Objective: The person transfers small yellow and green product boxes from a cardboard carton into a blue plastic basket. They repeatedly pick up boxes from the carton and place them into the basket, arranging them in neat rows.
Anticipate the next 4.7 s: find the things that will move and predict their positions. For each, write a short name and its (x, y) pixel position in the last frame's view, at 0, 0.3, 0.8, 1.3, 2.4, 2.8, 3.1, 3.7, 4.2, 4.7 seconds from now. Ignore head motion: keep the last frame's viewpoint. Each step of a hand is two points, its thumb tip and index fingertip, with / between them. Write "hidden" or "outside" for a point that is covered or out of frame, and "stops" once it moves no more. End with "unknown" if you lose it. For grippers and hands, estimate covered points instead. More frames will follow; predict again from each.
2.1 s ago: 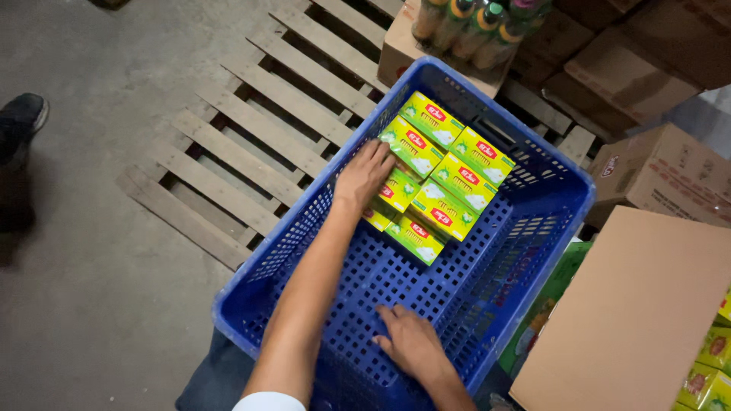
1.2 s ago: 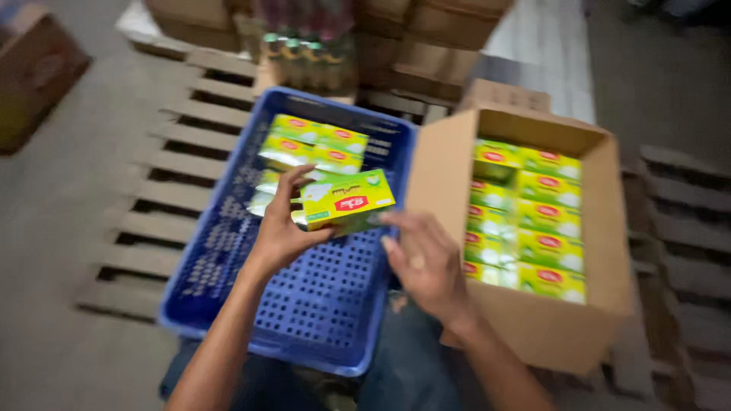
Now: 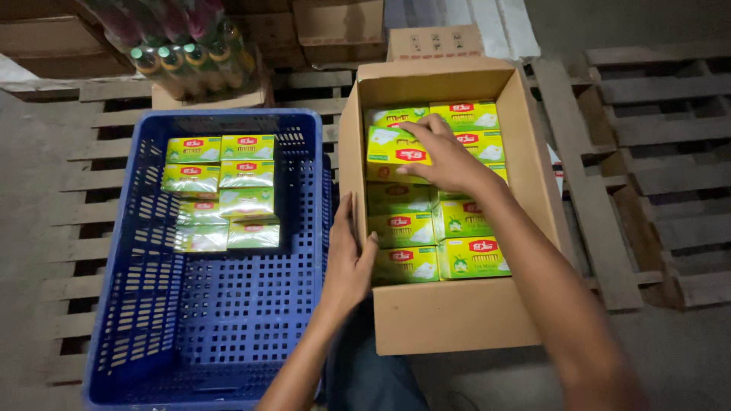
yellow and green product box: (247, 203) (247, 203) (247, 203) (247, 203) (247, 203) (247, 203) (247, 203) (247, 203) (251, 211) (226, 219)
left hand: (373, 237)/(349, 193) (373, 234)/(352, 192) (374, 236)/(355, 195) (373, 238)/(352, 198) (298, 332)/(295, 296) (211, 330)/(206, 309) (209, 296)/(205, 278) (231, 233)/(219, 195) (241, 238)/(225, 205) (215, 248)/(196, 215)
right hand: (400, 171)/(399, 125) (395, 169)/(392, 129) (395, 174)/(394, 134) (398, 172)/(395, 133) (223, 246)/(209, 226) (256, 306)/(255, 289) (266, 309)/(265, 289) (263, 300)/(265, 283) stops

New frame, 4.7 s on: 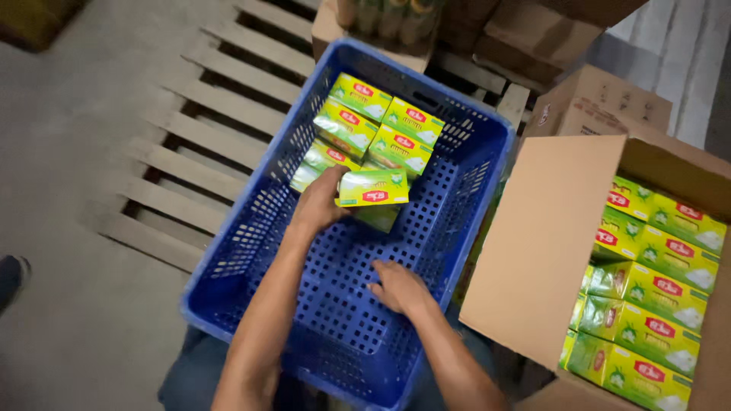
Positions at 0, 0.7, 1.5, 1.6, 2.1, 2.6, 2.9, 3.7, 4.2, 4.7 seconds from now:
yellow and green product box: (373, 188) (567, 309) (684, 337) (637, 296) (594, 260) (587, 262) (587, 263) (585, 264) (586, 264) (672, 321)
left hand: (352, 213)/(348, 170) (524, 345)/(520, 280) outside/(666, 320) outside/(637, 302) outside/(614, 298) outside/(614, 302) outside/(618, 315) outside/(613, 311) outside/(612, 310) (528, 409)/(523, 314)
right hand: (371, 284)/(372, 264) outside (682, 380)/(706, 312) (635, 335)/(652, 273) (585, 283)/(604, 238) (568, 282)/(597, 230) (565, 282)/(599, 226) (553, 280)/(597, 226) (551, 286)/(592, 223) (571, 254)/(568, 214)

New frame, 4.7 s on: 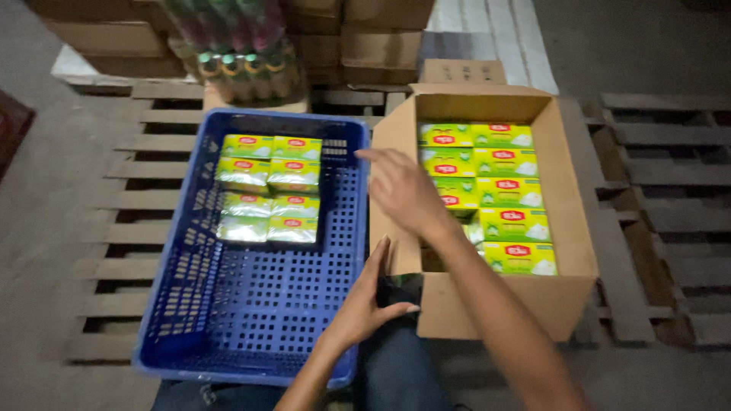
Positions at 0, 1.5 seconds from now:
left hand: (414, 309)/(385, 242) (242, 177)/(239, 159)
right hand: (374, 179)/(359, 154) (281, 308)/(278, 288)

